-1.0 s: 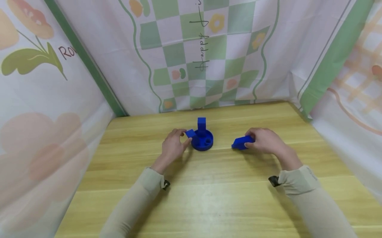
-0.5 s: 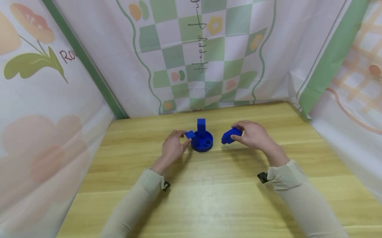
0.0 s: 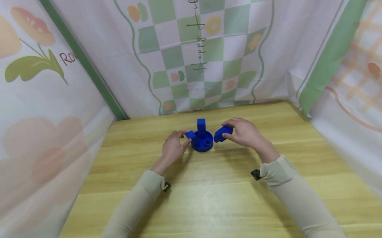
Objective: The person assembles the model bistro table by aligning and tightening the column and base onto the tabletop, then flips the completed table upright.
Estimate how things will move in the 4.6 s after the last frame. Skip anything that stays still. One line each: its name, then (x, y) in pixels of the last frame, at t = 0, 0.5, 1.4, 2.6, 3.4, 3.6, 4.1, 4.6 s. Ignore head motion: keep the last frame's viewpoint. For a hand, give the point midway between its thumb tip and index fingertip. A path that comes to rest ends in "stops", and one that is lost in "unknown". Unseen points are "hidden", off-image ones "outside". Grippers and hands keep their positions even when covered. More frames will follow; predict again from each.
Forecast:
blue block-shaped table leg: (223, 134) (213, 135) (207, 137) (207, 135) (209, 138) stops
right hand: (231, 130) (221, 132) (216, 135) (213, 132) (218, 135) (217, 136) stops

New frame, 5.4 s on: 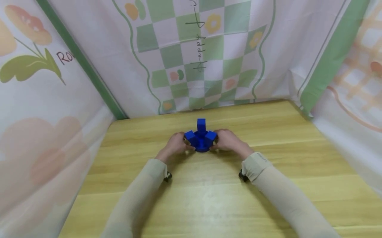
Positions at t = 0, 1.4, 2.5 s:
blue round model tabletop with legs: (202, 142) (199, 134) (199, 130)
blue block-shaped table leg: (210, 138) (209, 125) (207, 117)
left hand: (199, 144) (198, 137) (196, 130)
right hand: (219, 144) (217, 135) (219, 128)

